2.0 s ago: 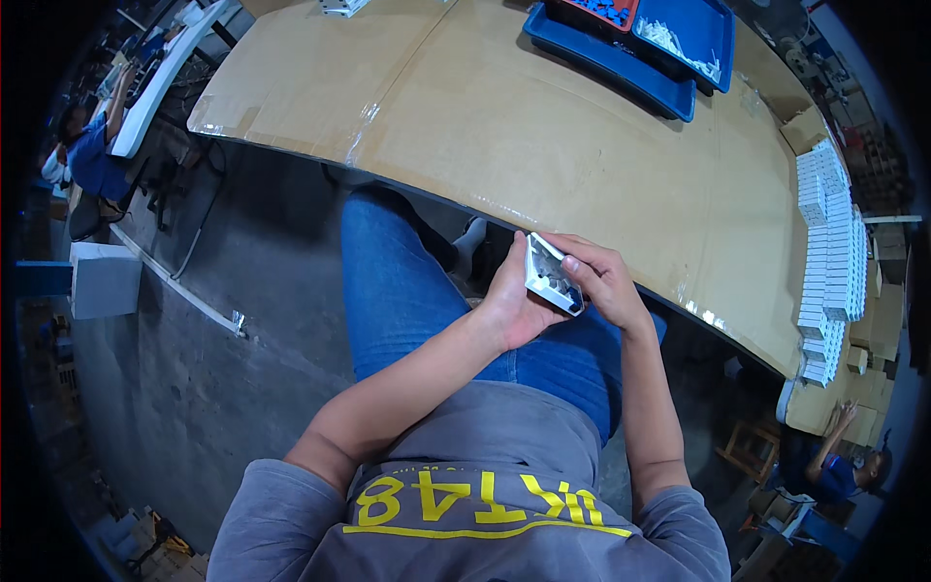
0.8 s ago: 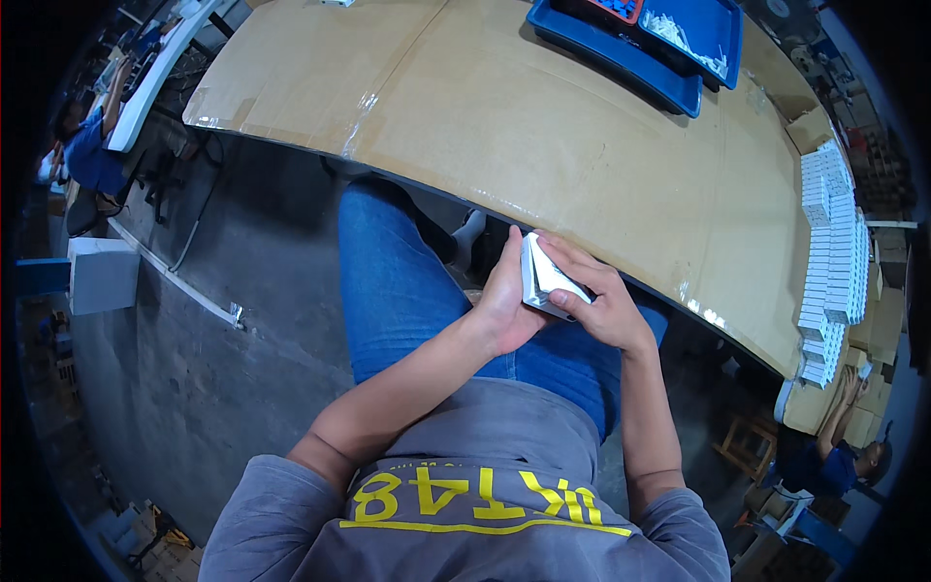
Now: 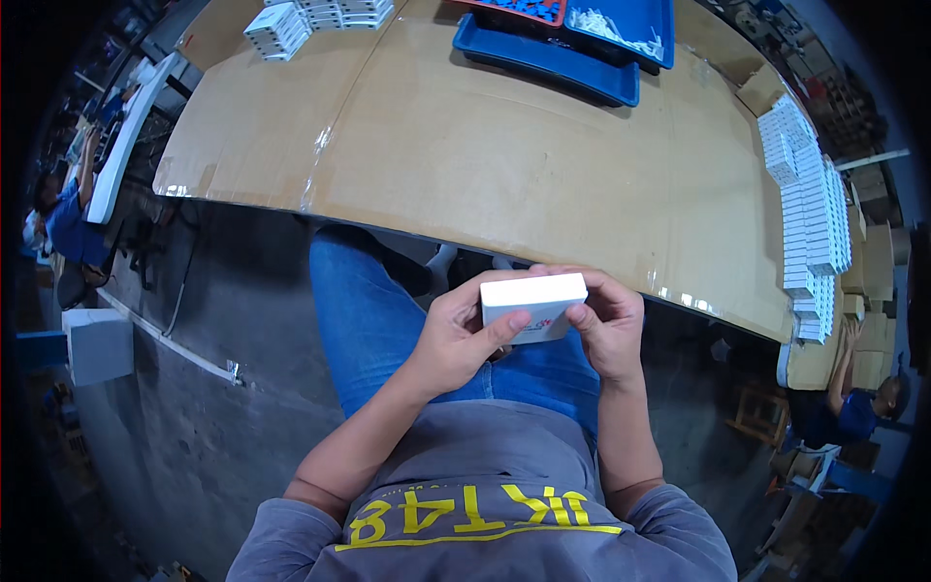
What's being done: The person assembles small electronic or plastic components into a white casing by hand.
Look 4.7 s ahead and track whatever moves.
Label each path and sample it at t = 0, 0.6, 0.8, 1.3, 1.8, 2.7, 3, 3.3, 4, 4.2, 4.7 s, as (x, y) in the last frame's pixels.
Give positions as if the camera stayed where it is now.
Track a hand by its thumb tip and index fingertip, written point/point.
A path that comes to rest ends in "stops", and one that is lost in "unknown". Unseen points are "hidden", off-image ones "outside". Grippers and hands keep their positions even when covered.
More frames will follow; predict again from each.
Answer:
white plastic casing: (532, 306) (529, 270) (552, 285) (532, 303) (532, 307) (508, 314) (507, 315) (514, 304) (505, 286) (500, 294) (516, 287)
left hand: (524, 316)/(528, 278) (493, 275)/(477, 225) (523, 317)/(500, 240) (526, 331)/(527, 286) (524, 334)/(529, 288) (508, 334)/(513, 301) (507, 337)/(515, 303) (511, 328)/(508, 294) (504, 311)/(499, 276) (495, 312)/(495, 284) (499, 302)/(496, 264)
right hand: (564, 309)/(556, 275) (540, 303)/(558, 262) (544, 298)/(577, 246) (542, 324)/(548, 288) (542, 330)/(548, 291) (530, 333)/(535, 292) (527, 332)/(534, 301) (529, 325)/(537, 294) (519, 311)/(527, 272) (520, 315)/(528, 293) (522, 306)/(533, 269)

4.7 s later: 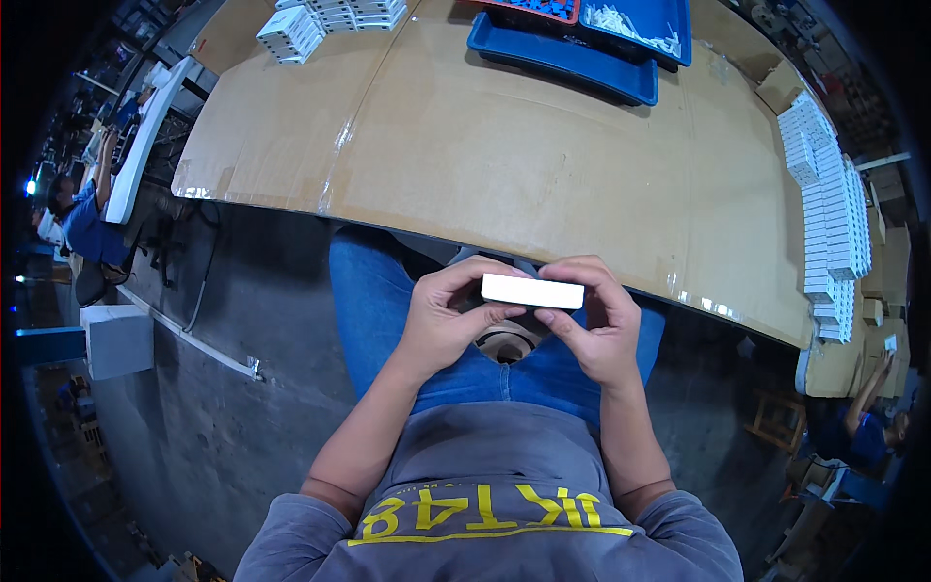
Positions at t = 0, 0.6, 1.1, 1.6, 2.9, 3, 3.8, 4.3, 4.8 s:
white plastic casing: (532, 292) (536, 275) (540, 260) (529, 285) (692, 279) (736, 291) (853, 322) (850, 294) (848, 286)
left hand: (515, 307)/(513, 270) (517, 289)/(513, 256) (518, 262)/(508, 231) (522, 300)/(521, 272) (607, 326)/(621, 265) (616, 318)/(633, 266) (686, 302)/(694, 271) stops
right hand: (538, 312)/(550, 275) (550, 297)/(567, 254) (552, 281)/(561, 253) (545, 304)/(551, 273) (678, 293)/(720, 261) (734, 302)/(753, 278) (854, 306)/(856, 330) (859, 291)/(858, 292) (863, 278)/(857, 277)

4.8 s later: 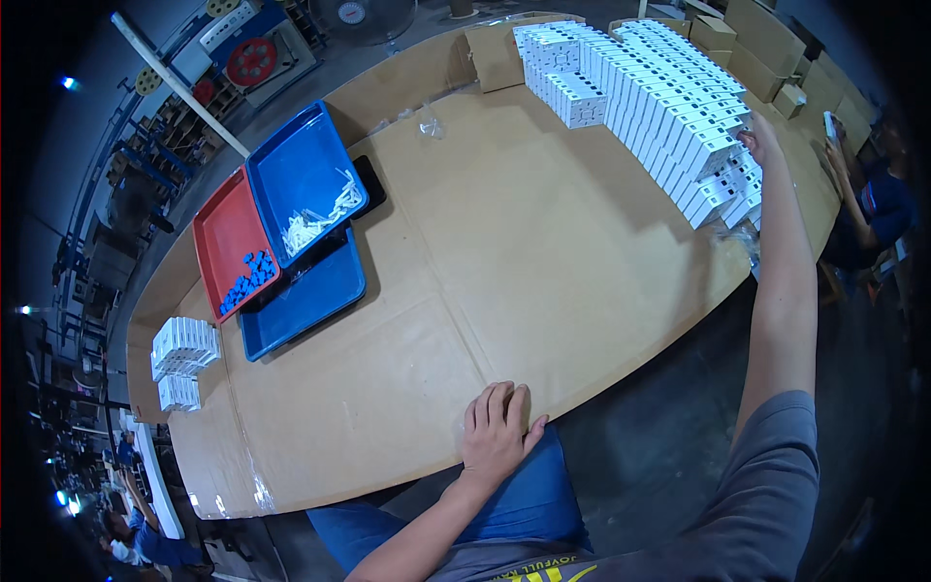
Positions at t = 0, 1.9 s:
left hand: (542, 417)/(520, 389) (258, 446)/(254, 442)
right hand: (744, 107)/(739, 111) (337, 438)/(319, 426)

